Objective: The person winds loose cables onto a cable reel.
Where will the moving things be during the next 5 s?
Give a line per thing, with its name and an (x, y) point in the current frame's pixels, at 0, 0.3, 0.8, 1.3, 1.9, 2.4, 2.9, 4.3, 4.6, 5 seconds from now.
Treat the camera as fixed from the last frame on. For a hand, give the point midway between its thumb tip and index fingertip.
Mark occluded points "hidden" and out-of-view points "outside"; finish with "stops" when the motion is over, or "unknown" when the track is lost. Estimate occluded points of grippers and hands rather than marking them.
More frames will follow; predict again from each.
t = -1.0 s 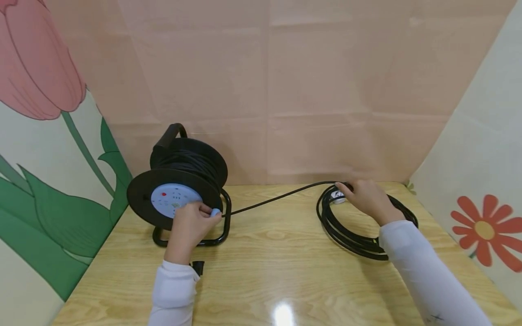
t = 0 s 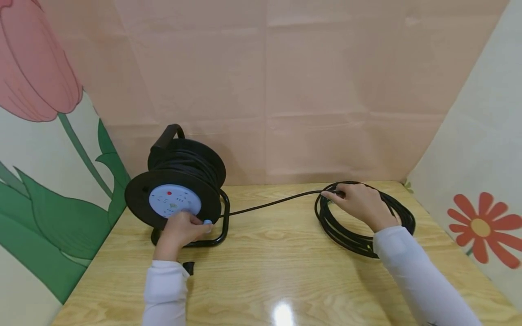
black cable with white plug: (343, 208) (342, 208) (341, 209) (341, 209) (340, 211) (340, 212) (337, 213) (331, 216) (329, 217) (327, 217)
left hand: (220, 230) (218, 232) (214, 234) (207, 235) (192, 236) (185, 235) (174, 232) (150, 211) (146, 204) (144, 200)
right hand: (346, 200) (343, 202) (336, 203) (334, 205) (327, 210) (326, 210) (320, 213) (300, 216) (296, 216) (293, 218)

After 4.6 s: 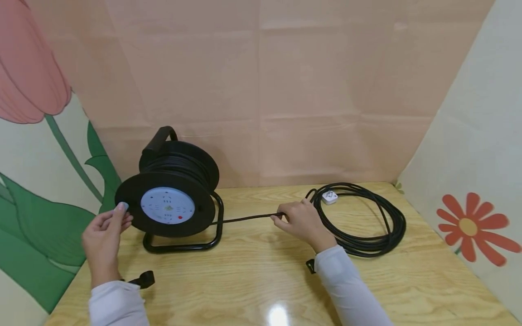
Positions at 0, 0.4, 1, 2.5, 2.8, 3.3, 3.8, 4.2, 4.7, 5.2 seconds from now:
left hand: (137, 207) (135, 204) (137, 193) (175, 182) (185, 183) (201, 186) (214, 195) (220, 201) (226, 208) (226, 212)
right hand: (290, 218) (287, 220) (283, 220) (260, 213) (256, 214) (251, 218) (244, 220) (241, 221) (245, 231) (279, 236)

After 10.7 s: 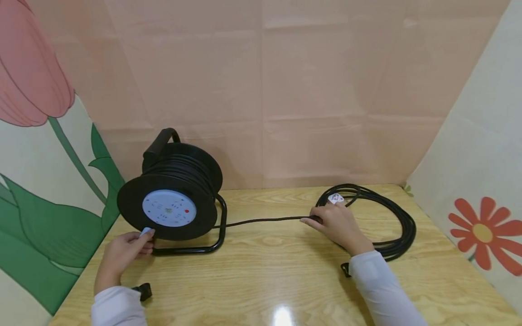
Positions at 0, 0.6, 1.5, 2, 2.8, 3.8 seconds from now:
left hand: (166, 237) (155, 228) (143, 217) (139, 210) (136, 202) unknown
right hand: (321, 221) (326, 213) (333, 209) (332, 213) (326, 211) unknown

